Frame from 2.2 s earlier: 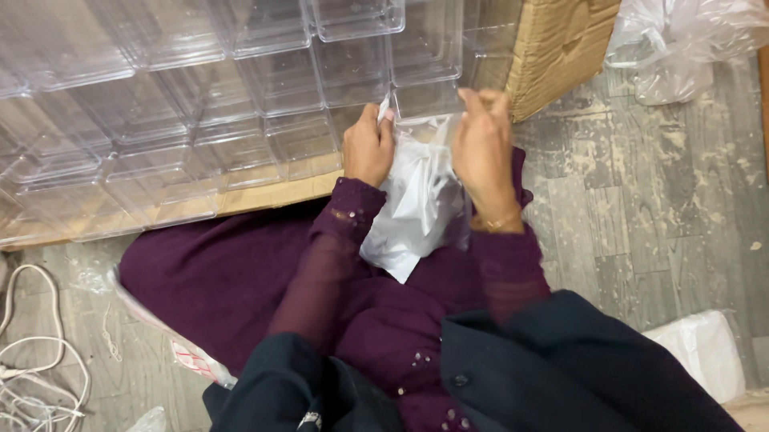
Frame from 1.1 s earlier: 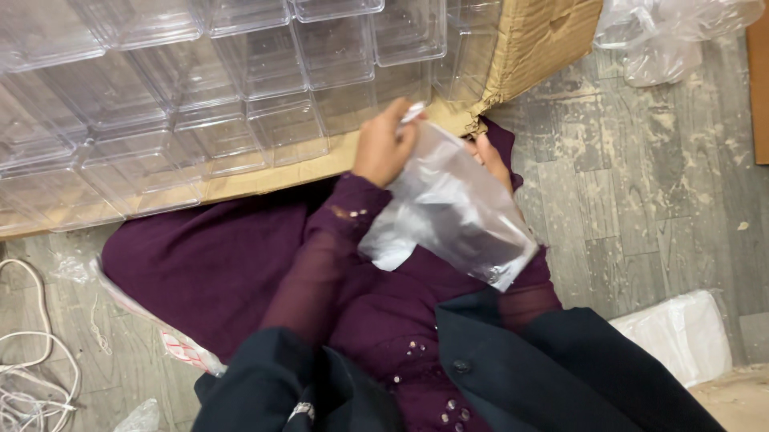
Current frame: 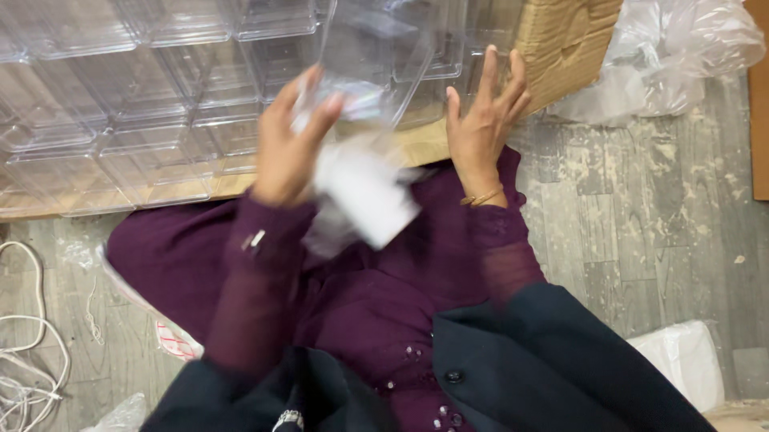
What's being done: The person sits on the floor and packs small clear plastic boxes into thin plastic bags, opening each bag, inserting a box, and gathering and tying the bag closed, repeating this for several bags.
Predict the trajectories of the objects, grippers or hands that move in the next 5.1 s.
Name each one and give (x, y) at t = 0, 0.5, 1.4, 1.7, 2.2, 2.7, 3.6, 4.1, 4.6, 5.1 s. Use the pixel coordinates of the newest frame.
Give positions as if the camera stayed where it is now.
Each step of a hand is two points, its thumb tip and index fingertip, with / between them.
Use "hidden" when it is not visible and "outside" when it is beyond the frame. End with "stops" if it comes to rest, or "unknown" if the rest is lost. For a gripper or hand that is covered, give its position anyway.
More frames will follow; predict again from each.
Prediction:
bunch of thin plastic bags: (361, 192) (326, 240) (291, 249) (289, 250) (263, 168) (281, 246) (302, 275) (329, 277) (323, 281) (318, 281)
small clear plastic box: (375, 60) (302, 136) (254, 153) (254, 153) (271, 164) (288, 176) (318, 189) (359, 173) (358, 183) (357, 181)
small clear plastic box: hidden hidden (423, 112) (421, 119) (421, 132) (417, 121) (376, 97) (397, 112) stops
left hand: (334, 104)/(315, 71) (292, 173)/(281, 162) (247, 195)/(220, 178) (253, 178)/(250, 165) (373, 80)/(340, 34) (278, 178)/(263, 139) (270, 176)/(301, 171) (318, 181)/(354, 175) (292, 176)/(328, 157) (292, 173)/(329, 145)
right hand: (452, 92)/(492, 48) (493, 124)/(525, 79) (409, 121)/(424, 74) (422, 139)/(433, 87) (425, 143)/(421, 98) (418, 129)/(417, 86) (391, 99)/(386, 92) (407, 160)/(405, 123) (373, 172)/(362, 137) (370, 236)/(380, 122)

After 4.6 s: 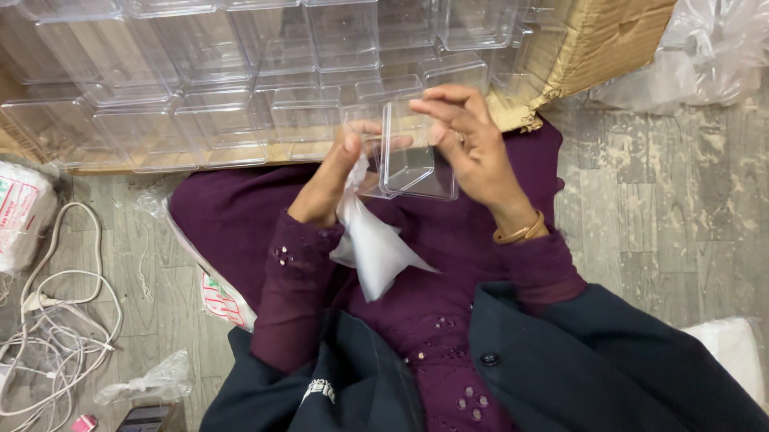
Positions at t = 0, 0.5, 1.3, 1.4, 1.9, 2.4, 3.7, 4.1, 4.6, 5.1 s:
bunch of thin plastic bags: (373, 242) (368, 242) (388, 243) (390, 242) (413, 202) (426, 198) (410, 222) (384, 183) (445, 188) (437, 184)
thin clear plastic bag: hidden hidden hidden hidden hidden (449, 181) (486, 181) (495, 209) (643, 134) (648, 80)
small clear plastic box: (411, 150) (412, 146) (418, 150) (424, 150) (461, 103) (464, 100) (490, 155) (494, 187) (645, 132) (648, 78)
left hand: (354, 136)/(381, 125) (354, 133)/(383, 114) (400, 139)/(414, 115) (404, 135)/(413, 111) (416, 127)/(412, 103) (430, 149)/(431, 122) (456, 129)/(462, 115) (469, 118)/(468, 107) (458, 110)/(463, 112) (424, 93)/(439, 98)
right hand: (429, 136)/(420, 103) (424, 198)/(448, 81) (424, 208)/(442, 93) (429, 201)/(460, 92) (454, 115)/(506, 65) (453, 164)/(455, 156) (533, 139)/(529, 125) (528, 147)/(498, 149) (711, 149)/(681, 134) (575, 100)/(574, 83)

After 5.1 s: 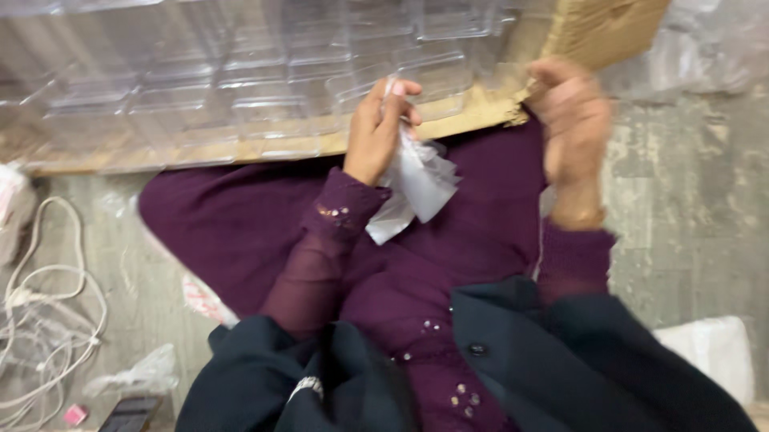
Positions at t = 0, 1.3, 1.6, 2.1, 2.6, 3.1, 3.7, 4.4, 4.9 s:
bunch of thin plastic bags: (415, 182) (369, 206) (388, 191) (394, 193) (387, 206) (325, 193) (331, 179) (317, 188) (245, 216)
thin clear plastic bag: hidden (425, 185) (427, 134) (462, 173) (433, 191) (620, 124) hidden hidden hidden
small clear plastic box: (358, 96) (358, 96) (358, 96) (417, 150) (404, 198) (612, 132) hidden hidden hidden
left hand: (398, 86)/(416, 91) (367, 111)/(379, 126) (358, 92)/(344, 55) (386, 110)/(390, 108) (405, 89)/(400, 77) (291, 108)/(243, 76) (285, 135)/(242, 91) (266, 134)/(228, 90) (176, 161)/(100, 130)
right hand: (559, 94)/(559, 74) (483, 115)/(473, 122) (440, 65)/(413, 41) (467, 99)/(455, 89) (443, 139)/(413, 140) (652, 138)/(654, 115) outside (505, 62)/outside (529, 44)/(592, 1)

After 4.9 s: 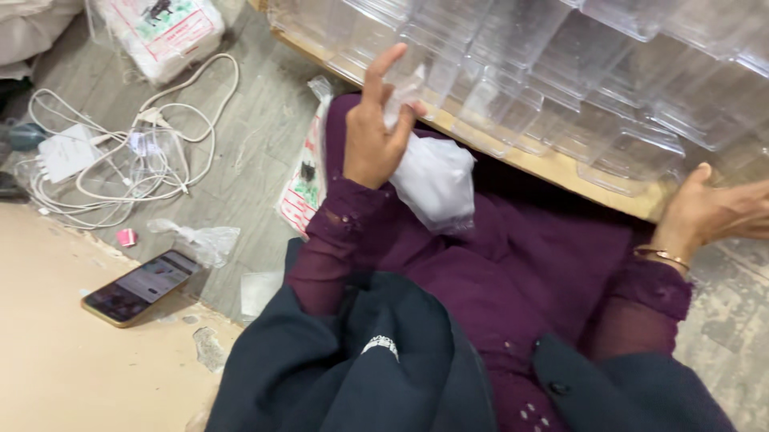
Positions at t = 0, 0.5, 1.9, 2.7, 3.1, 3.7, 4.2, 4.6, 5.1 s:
bunch of thin plastic bags: (433, 178) (436, 192) (492, 254) (468, 267) (470, 270) (467, 269) (495, 257) (505, 249) (513, 258)
small clear plastic box: (495, 110) (495, 110) (549, 169) (535, 180) (531, 185) (538, 190) (637, 188) stops
left hand: (411, 102)/(397, 47) (436, 119)/(438, 73) (529, 176)/(512, 130) (491, 158)/(524, 167) (499, 170)/(524, 180) (518, 181)/(527, 163) (525, 185)/(531, 175) (535, 171)/(544, 170) (556, 214)/(561, 208)
right hand: (696, 178)/outside (705, 181)/(749, 168) (575, 178)/(577, 144) (513, 231)/(613, 144) (507, 240)/(595, 154) (514, 238)/(610, 166) (601, 193)/(705, 194) (536, 230)/(548, 216) (592, 239)/(585, 227)

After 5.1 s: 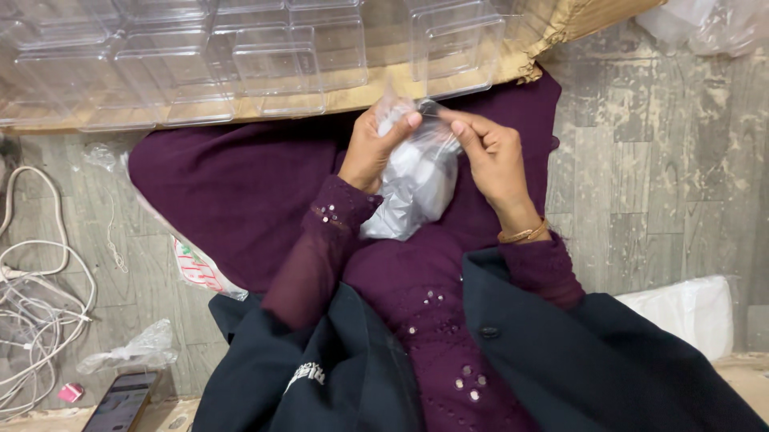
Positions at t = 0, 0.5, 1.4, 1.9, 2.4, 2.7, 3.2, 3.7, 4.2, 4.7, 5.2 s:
bunch of thin plastic bags: (406, 186) (404, 152) (414, 171) (439, 133) (425, 130) (424, 136) (419, 166) (403, 136) (405, 163) (408, 168) (446, 156)
thin clear plastic bag: (427, 162) (462, 101) (462, 174) (590, 106) (613, 65) stops
thin clear plastic bag: hidden hidden hidden hidden hidden (453, 121) (443, 141) (456, 111) (465, 134) (469, 139) (602, 119)
small clear plastic box: (447, 42) (447, 42) (447, 42) (447, 42) (447, 42) (447, 42) (447, 42) (447, 42) (473, 107) (477, 132) (607, 116)
small clear plastic box: (463, 56) (463, 56) (467, 162) (589, 103) (606, 57) stops
left hand: (415, 122)/(420, 112) (417, 50)/(405, 43) (460, 78)/(462, 57) (443, 56)/(454, 65) (430, 58)/(441, 43) (441, 85)/(439, 73) (434, 90)/(442, 90) (407, 31)/(396, 12) (434, 74)/(441, 69) (454, 73)/(460, 61) (482, 96)/(474, 88)
right hand: (456, 125)/(448, 117) (521, 44)/(513, 34) (493, 122)/(460, 120) (641, 106)/(631, 109) (450, 109)/(453, 102) (471, 96)/(468, 88) (480, 81)/(475, 72) (494, 22)/(486, 18) (526, 84)/(524, 75) (519, 97)/(486, 101) (644, 128)/(627, 113)

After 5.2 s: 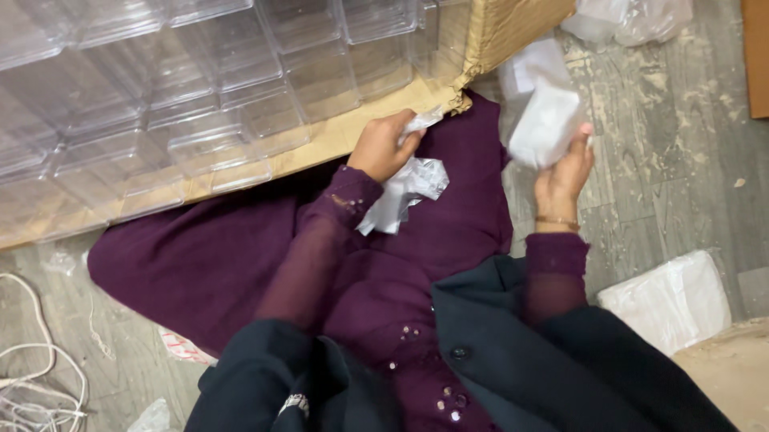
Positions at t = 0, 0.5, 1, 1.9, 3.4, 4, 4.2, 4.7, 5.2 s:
bunch of thin plastic bags: (402, 190) (396, 190) (400, 187) (279, 256) (332, 278) (340, 282) (343, 282) (307, 246) (299, 247)
thin clear plastic bag: (547, 124) (564, 69) hidden hidden hidden hidden hidden hidden hidden
small clear plastic box: (548, 122) (565, 65) hidden hidden hidden hidden hidden hidden hidden
small clear plastic box: (216, 156) (216, 156) (216, 156) (216, 156) (312, 190) (321, 189) (326, 190) (336, 130) (327, 91)
left hand: (423, 129)/(415, 122) (405, 136)/(410, 131) (401, 140)/(411, 134) (222, 204)/(240, 198) (255, 197)/(298, 162) (276, 193)/(313, 158) (284, 192)/(316, 158) (268, 174)/(271, 161) (268, 183)/(270, 170)
right hand: (586, 127)/(569, 114) (563, 64)/(583, 80) outside (416, 52)/(455, 1) (327, 250)/(294, 164) (342, 249)/(329, 138) (346, 250)/(331, 142) (330, 169)/(371, 81) (413, 53)/outside

